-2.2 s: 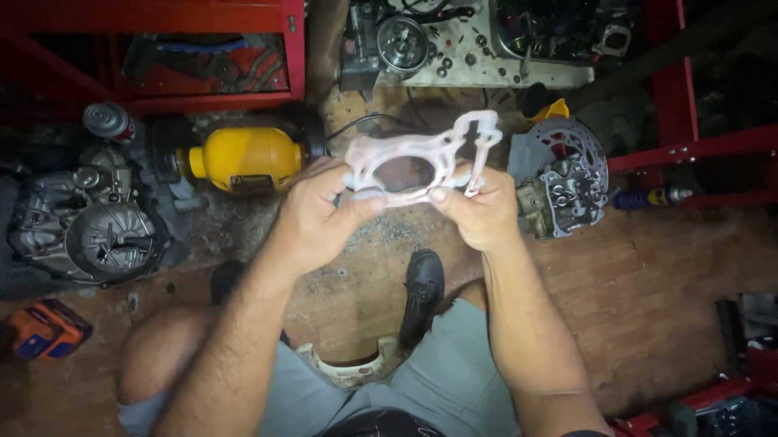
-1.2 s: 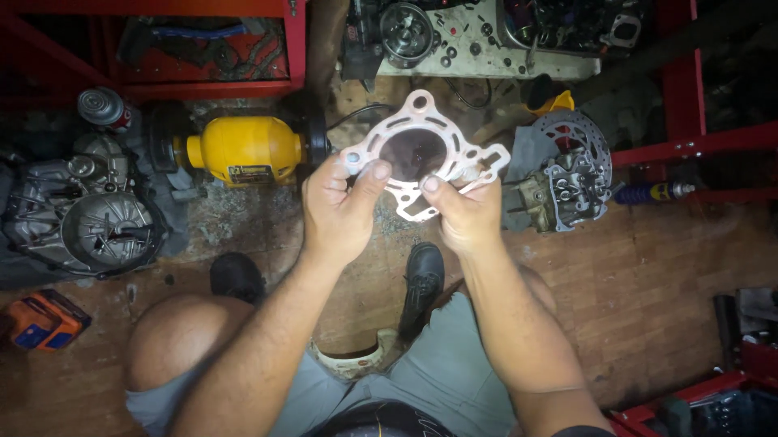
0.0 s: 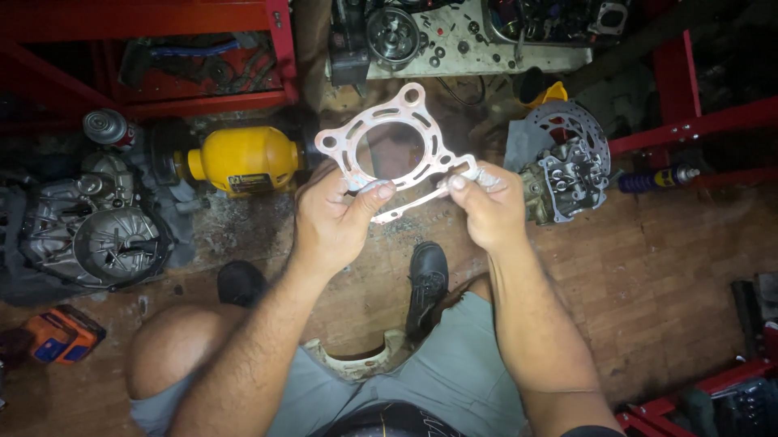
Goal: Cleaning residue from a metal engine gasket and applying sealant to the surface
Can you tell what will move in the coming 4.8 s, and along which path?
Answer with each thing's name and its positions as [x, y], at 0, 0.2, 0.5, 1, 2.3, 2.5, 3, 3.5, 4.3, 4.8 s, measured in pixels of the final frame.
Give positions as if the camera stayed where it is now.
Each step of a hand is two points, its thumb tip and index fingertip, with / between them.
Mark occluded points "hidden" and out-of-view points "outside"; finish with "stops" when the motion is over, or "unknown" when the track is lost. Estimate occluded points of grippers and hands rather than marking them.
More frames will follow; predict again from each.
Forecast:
metal engine head gasket: [400, 157] [398, 154] [390, 151] [391, 150] [407, 267] [417, 278] [422, 332] stops
left hand: [394, 179]/[381, 183] [391, 181]/[379, 181] [384, 178]/[375, 185] [393, 191]/[384, 197] [378, 265]/[395, 248] [379, 265]/[395, 249] [395, 340]/[388, 333] [406, 350]/[396, 360] [410, 341]/[404, 349] [408, 336]/[401, 351]
right hand: [446, 179]/[452, 187] [429, 193]/[439, 190] [443, 171]/[444, 186] [446, 164]/[438, 182] [464, 236]/[448, 237] [434, 273]/[431, 269] [427, 337]/[434, 332] [422, 339]/[431, 334] [440, 324]/[437, 325] [429, 319]/[432, 316]

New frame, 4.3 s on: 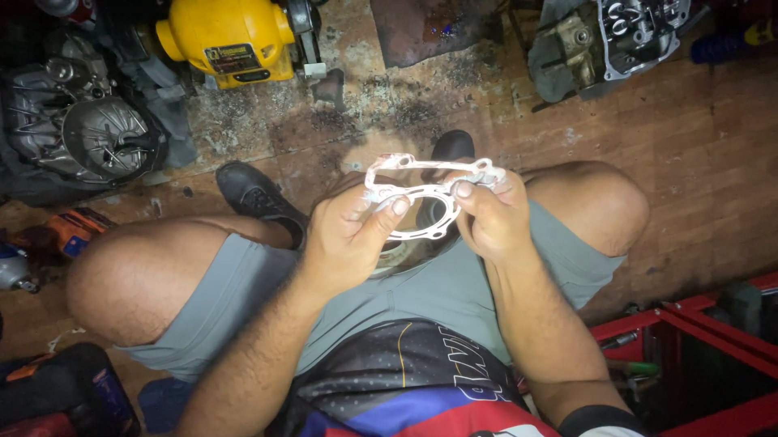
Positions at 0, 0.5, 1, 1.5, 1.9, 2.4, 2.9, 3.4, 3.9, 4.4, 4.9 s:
metal engine head gasket: [425, 194] [430, 190] [430, 189] [422, 177] [412, 162] [426, 165] [387, 154] [401, 133] [402, 127] [393, 104] [399, 105]
left hand: [408, 193]/[403, 207] [406, 191]/[400, 212] [399, 189]/[392, 220] [397, 185]/[384, 192] [388, 183]/[380, 195] [397, 188]/[391, 195] [379, 196]/[389, 179] [400, 182]/[397, 196] [415, 176]/[420, 194] [405, 159]/[421, 175] [409, 154]/[423, 181]
right hand: [450, 189]/[447, 191] [436, 180]/[440, 178] [428, 188]/[437, 177] [429, 186]/[433, 171] [426, 166]/[431, 177] [434, 166]/[431, 162] [420, 177]/[436, 191] [430, 171]/[442, 182] [437, 176]/[442, 169] [419, 196]/[423, 188] [429, 183]/[427, 192]

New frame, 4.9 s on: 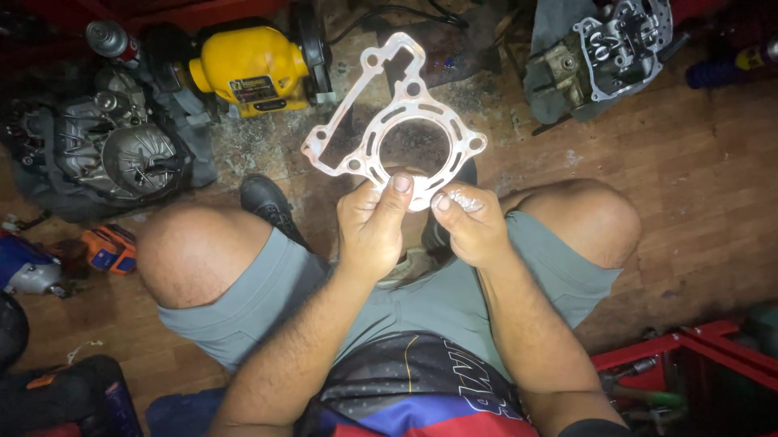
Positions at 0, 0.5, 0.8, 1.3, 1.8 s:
metal engine head gasket: [396, 126] [404, 143] [408, 156] [411, 162] [414, 160]
left hand: [404, 167]/[418, 192] [410, 181]/[413, 207] [408, 196]/[411, 214] [402, 201]/[395, 225] [390, 198]/[378, 217]
right hand: [425, 196]/[425, 205] [464, 179]/[473, 179] [485, 192]/[480, 191] [493, 198]/[488, 207] [472, 202]/[463, 191]

